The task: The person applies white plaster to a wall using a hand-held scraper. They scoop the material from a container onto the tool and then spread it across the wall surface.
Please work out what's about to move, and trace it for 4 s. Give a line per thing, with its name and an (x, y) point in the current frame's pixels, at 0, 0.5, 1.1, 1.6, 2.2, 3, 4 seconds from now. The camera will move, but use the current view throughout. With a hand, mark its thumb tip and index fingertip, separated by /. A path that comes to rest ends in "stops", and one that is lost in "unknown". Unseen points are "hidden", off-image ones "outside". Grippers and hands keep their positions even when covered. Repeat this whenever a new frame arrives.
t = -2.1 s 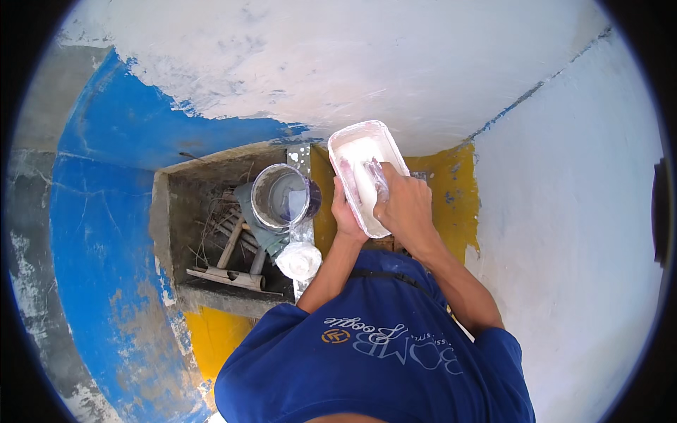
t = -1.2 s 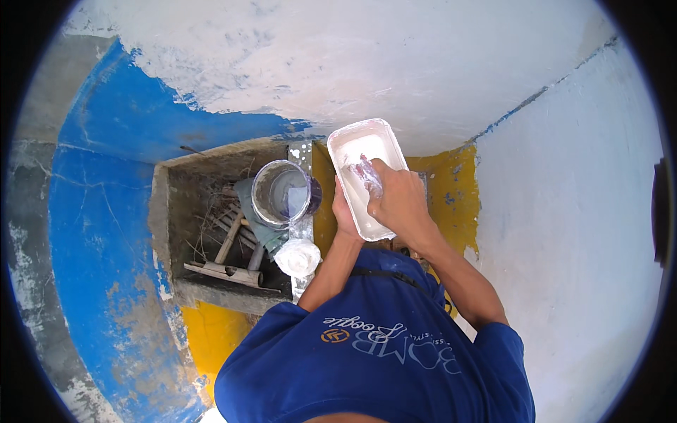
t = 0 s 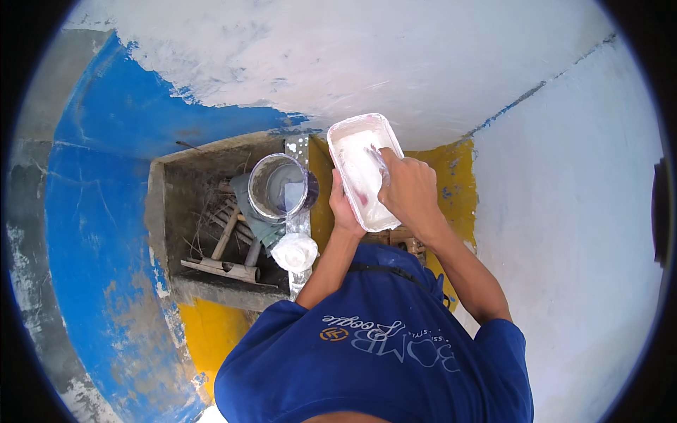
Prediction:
red-handled plaster scraper: (378, 162) (368, 168) (369, 158) (382, 162) (370, 177) (369, 170) (369, 170)
right hand: (389, 178)/(382, 153) (380, 189)/(374, 164) (378, 174)/(379, 150) (390, 176)/(388, 150) (382, 192)/(378, 164) (373, 186)/(375, 164) (378, 188)/(377, 168)

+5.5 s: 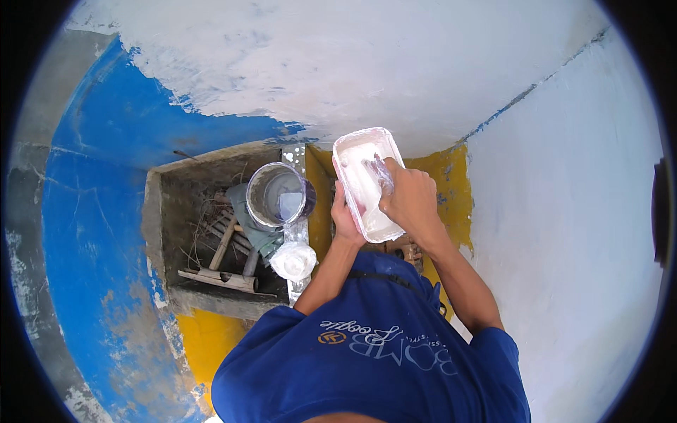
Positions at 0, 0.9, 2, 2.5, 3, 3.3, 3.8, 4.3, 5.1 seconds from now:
rectangular plastic plaster tub: (370, 185) (369, 183) (380, 171) (387, 177) (380, 175) (380, 177) (370, 179) (367, 177) (373, 169)
red-handled plaster scraper: (380, 174) (460, 134) (433, 163) (398, 166) (388, 171) (380, 176) (381, 168) (386, 166) (385, 163)
left hand: (337, 181)/(357, 162) (330, 181)/(354, 160) (343, 176)/(364, 151) (352, 179)/(375, 157) (348, 178)/(372, 158) (344, 180)/(370, 159) (338, 180)/(360, 157) (328, 182)/(357, 158) (340, 168)/(367, 148)
right hand: (387, 189)/(386, 164) (471, 143)/(471, 137) (438, 175)/(441, 174) (409, 179)/(404, 166) (398, 189)/(396, 178) (394, 189)/(392, 172) (390, 181)/(393, 165) (396, 177)/(397, 156) (394, 177)/(396, 170)

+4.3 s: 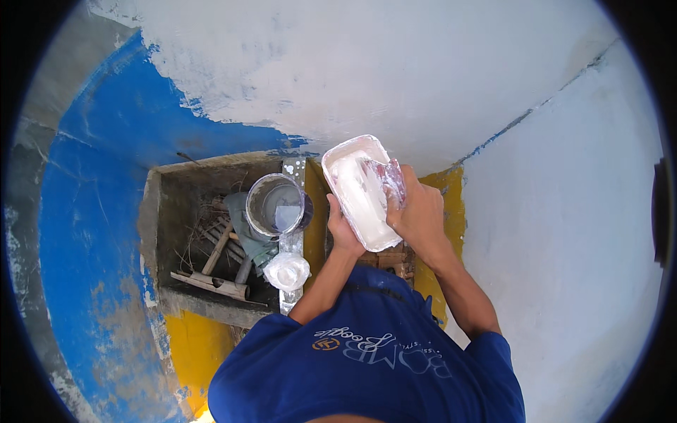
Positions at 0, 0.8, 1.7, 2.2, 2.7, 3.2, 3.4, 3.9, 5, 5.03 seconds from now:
rectangular plastic plaster tub: (365, 192) (372, 185) (358, 205) (346, 204) (346, 205) (347, 205) (346, 204) (347, 211) stops
red-handled plaster scraper: (384, 182) (383, 179) (444, 108) hidden hidden hidden outside hidden outside outside
left hand: (328, 195)/(357, 173) (340, 182)/(367, 164) (327, 208)/(350, 190) (316, 208)/(339, 190) unknown
right hand: (393, 194)/(395, 173) (391, 194)/(393, 186) (467, 114)/(453, 98) unknown

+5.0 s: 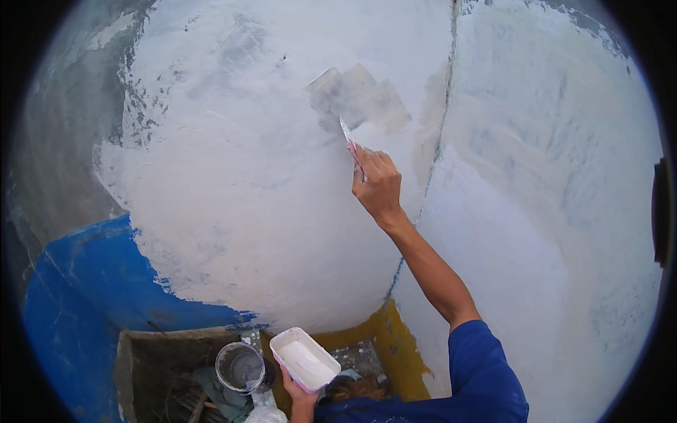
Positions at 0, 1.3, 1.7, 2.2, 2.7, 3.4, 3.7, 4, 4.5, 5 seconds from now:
rectangular plastic plaster tub: (305, 361) (307, 353) (299, 356) (296, 358) (291, 356) (311, 355) stops
red-handled plaster scraper: (351, 146) (414, 77) (334, 131) (422, 93) (386, 150) (410, 123) (442, 128) (393, 175) (375, 163) (388, 132)
left hand: (279, 366)/(296, 352) (281, 360)/(297, 344) (273, 363)/(289, 347) (271, 364)/(288, 349) (266, 361)/(283, 347) (288, 359)/(306, 345) stops
right hand: (365, 163)/(361, 141) (417, 91)/(415, 75) (349, 155)/(341, 133) (431, 109)/(427, 93) (397, 170)/(390, 149) (425, 143)/(417, 123) (443, 149)/(442, 134) (408, 187)/(405, 171) (381, 186)/(376, 164) (400, 151)/(394, 133)

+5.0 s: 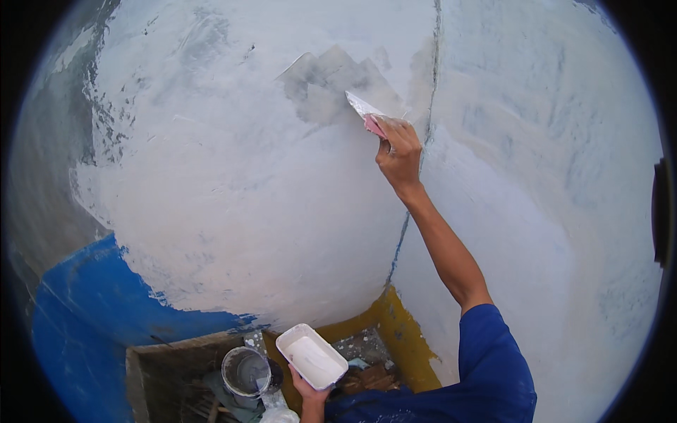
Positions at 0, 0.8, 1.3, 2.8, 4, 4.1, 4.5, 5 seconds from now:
red-handled plaster scraper: (369, 115) (435, 88) (405, 117) (409, 66) (372, 110) (337, 129) (316, 105) (363, 43)
left hand: (287, 363)/(304, 347) (289, 360)/(306, 344) (288, 357)/(305, 342) (275, 363)/(290, 346) stops
right hand: (384, 135)/(376, 116) (438, 105)/(438, 90) (407, 131)/(406, 110) (411, 80)/(411, 65) (380, 126)/(378, 106) (347, 150)/(338, 127) (330, 131)/(318, 107) (372, 55)/(365, 37)

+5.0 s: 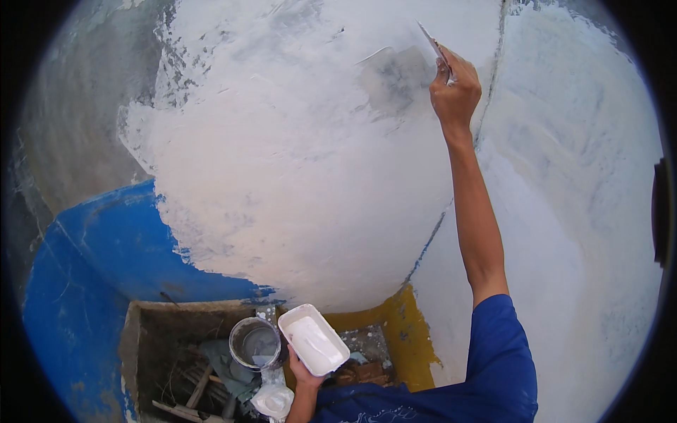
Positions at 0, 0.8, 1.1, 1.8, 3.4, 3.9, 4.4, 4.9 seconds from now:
red-handled plaster scraper: (436, 51) (353, 140) (447, 92) (414, 97) (414, 110) (470, 97) (377, 135) (404, 132)
right hand: (441, 63)/(438, 46) (358, 165)/(348, 143) (447, 111)/(448, 91) (415, 132)/(418, 104) (411, 133)/(412, 108) (467, 113)/(468, 96) (393, 157)/(385, 133) (413, 151)/(410, 131)

